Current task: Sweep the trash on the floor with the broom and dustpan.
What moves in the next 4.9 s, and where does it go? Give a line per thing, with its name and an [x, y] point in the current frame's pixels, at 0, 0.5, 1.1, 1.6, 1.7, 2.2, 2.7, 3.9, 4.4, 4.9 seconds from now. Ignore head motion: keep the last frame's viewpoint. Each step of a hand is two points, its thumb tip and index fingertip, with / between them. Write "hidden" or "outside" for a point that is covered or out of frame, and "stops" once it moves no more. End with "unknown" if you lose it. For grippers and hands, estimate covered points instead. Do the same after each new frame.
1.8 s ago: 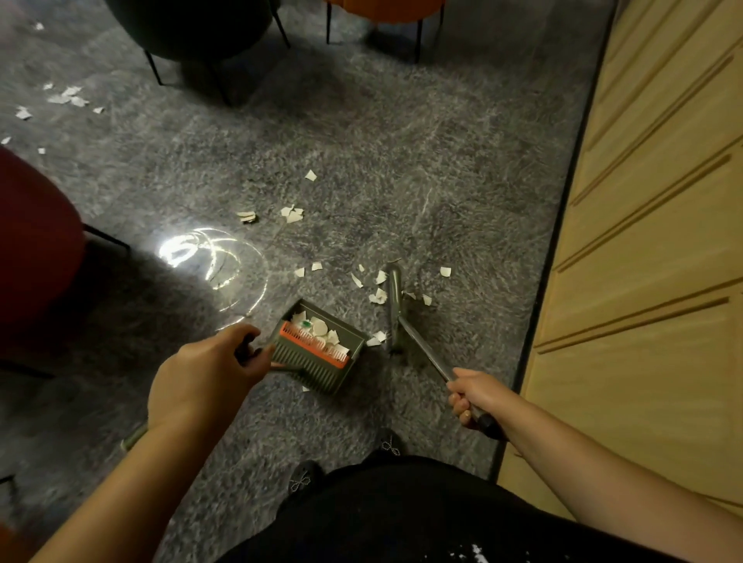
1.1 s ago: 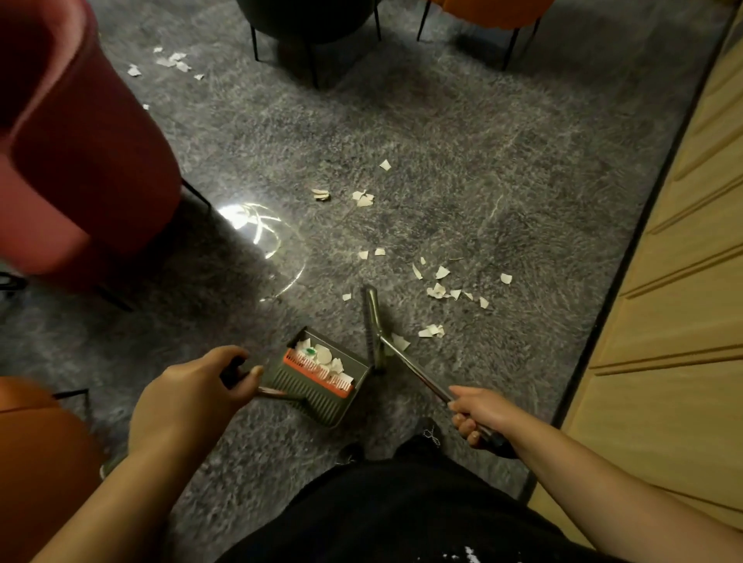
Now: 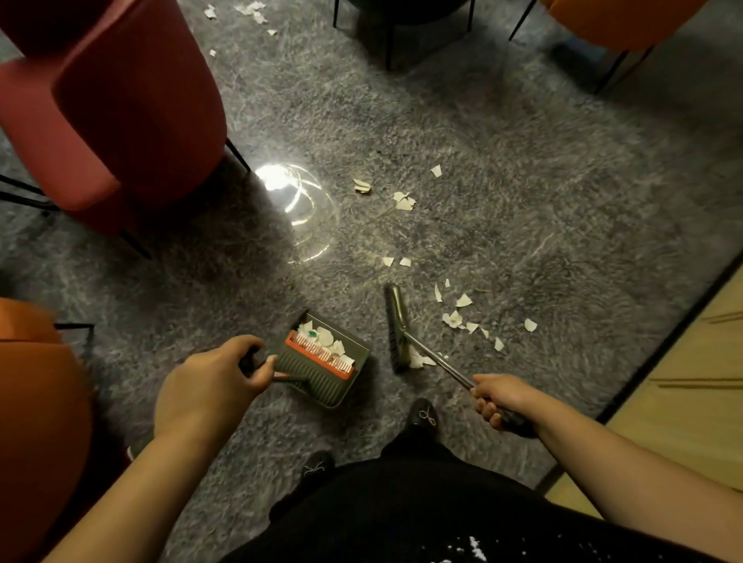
green broom with metal handle: [420, 346] [511, 311] [593, 323] [595, 357] [591, 358] [529, 351] [533, 348] [556, 350] [560, 326] [563, 280]
green dustpan with orange comb: [318, 361] [427, 318] [494, 328] [492, 316] [495, 314] [496, 319] [503, 333] [519, 331] [485, 312] [460, 271]
pile of white paper scraps: [323, 340] [435, 300] [506, 319] [504, 309] [506, 307] [507, 312] [515, 319] [533, 321] [499, 301] [471, 261]
left hand: [274, 360]/[260, 339] [383, 320]/[372, 298] [478, 308]/[475, 290] [470, 300]/[467, 286] [474, 302]/[473, 287] [507, 293]/[498, 278] [522, 299]/[512, 284] [517, 311]/[510, 294] [455, 289]/[449, 272] [438, 241]/[429, 226]
right hand: [479, 395]/[468, 381] [561, 362]/[552, 347] [617, 393]/[615, 376] [599, 421]/[596, 400] [591, 416]/[582, 397] [544, 411]/[540, 392] [579, 427]/[568, 399] [593, 425]/[587, 401] [588, 393]/[588, 375] [589, 333]/[590, 322]

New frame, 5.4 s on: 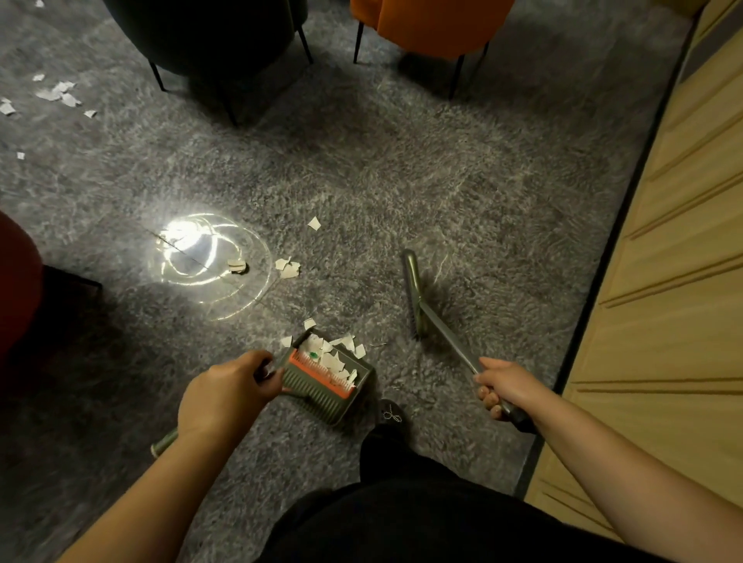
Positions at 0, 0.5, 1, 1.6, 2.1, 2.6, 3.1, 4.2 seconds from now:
green broom with metal handle: [440, 326] [455, 285] [385, 332] [351, 350] [324, 324] [305, 308] [261, 332] [255, 212]
green dustpan with orange comb: [323, 377] [340, 340] [332, 340] [299, 373] [232, 407] [197, 370] [192, 354] [190, 258]
pile of white paper scraps: [331, 359] [345, 323] [339, 324] [299, 351] [229, 385] [193, 352] [187, 335] [183, 243]
left hand: [282, 371]/[271, 354] [308, 333]/[295, 322] [308, 325]/[296, 316] [272, 376]/[262, 363] [177, 410]/[162, 395] [151, 371]/[135, 363] [159, 339]/[146, 333] [147, 258]/[136, 250]
right hand: [480, 381]/[482, 358] [481, 324]/[474, 320] [433, 362]/[422, 350] [410, 390]/[395, 374] [375, 367]/[374, 343] [342, 331]/[339, 328] [313, 342]/[305, 343] [302, 232]/[301, 224]

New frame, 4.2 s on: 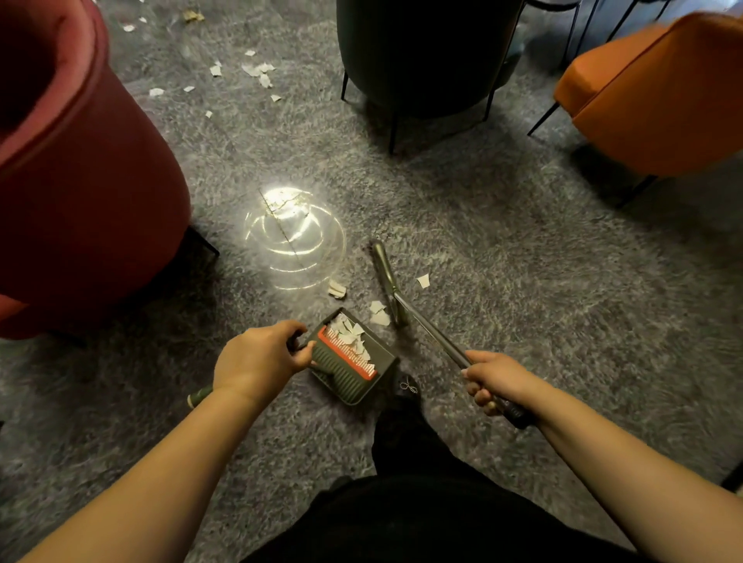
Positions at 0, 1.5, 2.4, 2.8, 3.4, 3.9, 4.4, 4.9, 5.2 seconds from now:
green broom with metal handle: [420, 319] [407, 275] [384, 299] [349, 328] [343, 313] [316, 302] [317, 263] [301, 278] [302, 291]
green dustpan with orange comb: [348, 358] [346, 283] [300, 329] [292, 337] [276, 360] [229, 368] [237, 324] [235, 304] [234, 308]
pile of white paper scraps: [348, 338] [354, 269] [307, 313] [297, 319] [278, 340] [229, 347] [233, 308] [228, 284] [228, 292]
left hand: [312, 343]/[303, 325] [304, 297]/[300, 277] [258, 317]/[250, 306] [258, 330]/[251, 317] [225, 358]/[216, 346] [186, 353]/[173, 349] [202, 306]/[190, 304] [212, 289]/[199, 288] [210, 286]/[196, 285]
right hand: [466, 374]/[460, 351] [452, 306]/[438, 301] [427, 326]/[416, 321] [398, 353]/[388, 342] [396, 340]/[389, 323] [374, 328]/[362, 323] [370, 282]/[358, 280] [352, 278]/[343, 284] [354, 284]/[342, 287]

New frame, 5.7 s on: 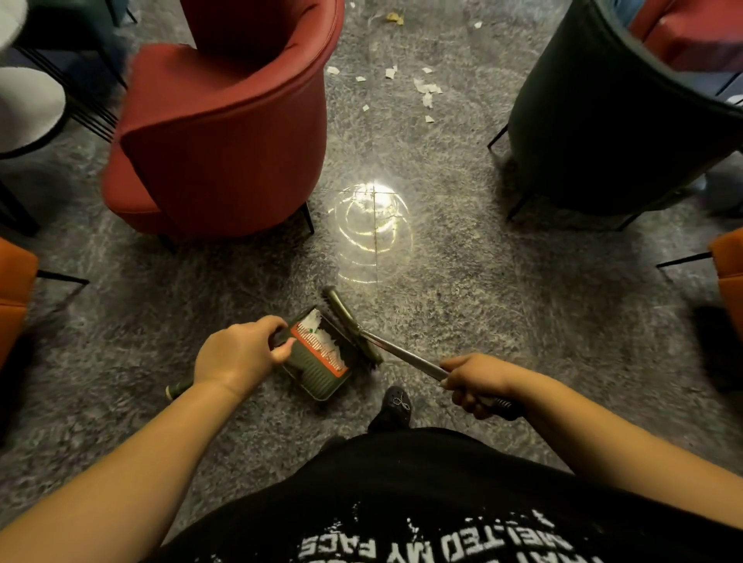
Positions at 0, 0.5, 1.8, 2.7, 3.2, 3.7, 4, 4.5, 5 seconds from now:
green broom with metal handle: [390, 348] [380, 340] [484, 96] outside outside outside outside outside outside
green dustpan with orange comb: [317, 355] [303, 347] [445, 68] outside outside outside outside outside outside
pile of white paper scraps: [320, 337] [308, 327] [449, 55] outside outside outside outside outside outside
left hand: [293, 339]/[282, 327] [265, 339]/[253, 319] [423, 51]/[412, 40] outside outside outside outside outside outside
right hand: [447, 386]/[431, 374] [422, 402]/[413, 387] [507, 129]/[497, 127] outside outside outside outside outside outside

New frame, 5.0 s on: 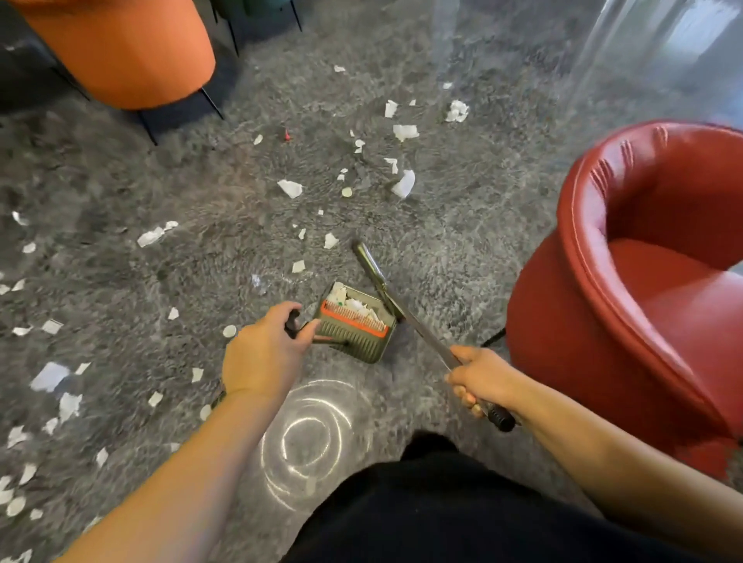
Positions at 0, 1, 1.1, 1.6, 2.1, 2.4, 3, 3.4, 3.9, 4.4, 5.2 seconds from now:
green broom with metal handle: [417, 325] [376, 48] [375, 29] outside outside outside outside outside outside outside outside
green dustpan with orange comb: [352, 325] [335, 33] [335, 11] outside outside outside outside outside outside outside outside
pile of white paper scraps: [354, 306] [336, 24] [337, 3] outside outside outside outside outside outside outside outside
left hand: [316, 309]/[299, 298] [311, 23]/[304, 22] [312, 5]/[304, 4] outside outside outside outside outside outside outside outside
right hand: [448, 367]/[435, 352] [395, 67]/[389, 65] [394, 48]/[387, 48] outside outside outside outside outside outside outside outside

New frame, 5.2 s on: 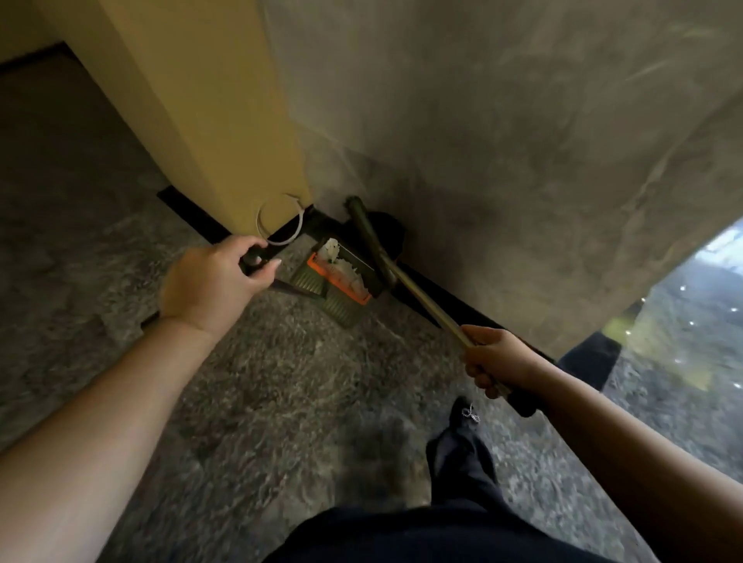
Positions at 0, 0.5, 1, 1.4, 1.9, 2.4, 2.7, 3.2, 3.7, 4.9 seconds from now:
green broom with metal handle: [420, 296] [446, 163] [448, 166] [448, 179] [454, 173] [459, 170] [458, 170] [458, 171] [461, 175] [464, 175]
green dustpan with orange comb: [333, 283] [388, 154] [402, 123] [410, 118] [416, 115] [417, 120] [418, 120] [423, 116] [428, 118] [432, 113]
pile of white paper scraps: [342, 268] [396, 147] [419, 124] [428, 124] [435, 124] [438, 127] [439, 132] [441, 126] [446, 132] [453, 141]
left hand: [274, 254]/[260, 239] [359, 125]/[351, 107] [410, 92]/[405, 85] [422, 90]/[412, 83] [428, 84]/[421, 76] [433, 91]/[429, 81] [439, 97]/[433, 89] [450, 90]/[444, 80] [458, 106]/[453, 96] [464, 81]/[459, 70]
right hand: [467, 349]/[453, 340] [490, 196]/[478, 193] [482, 194]/[472, 194] [484, 209]/[474, 208] [489, 203]/[480, 205] stops

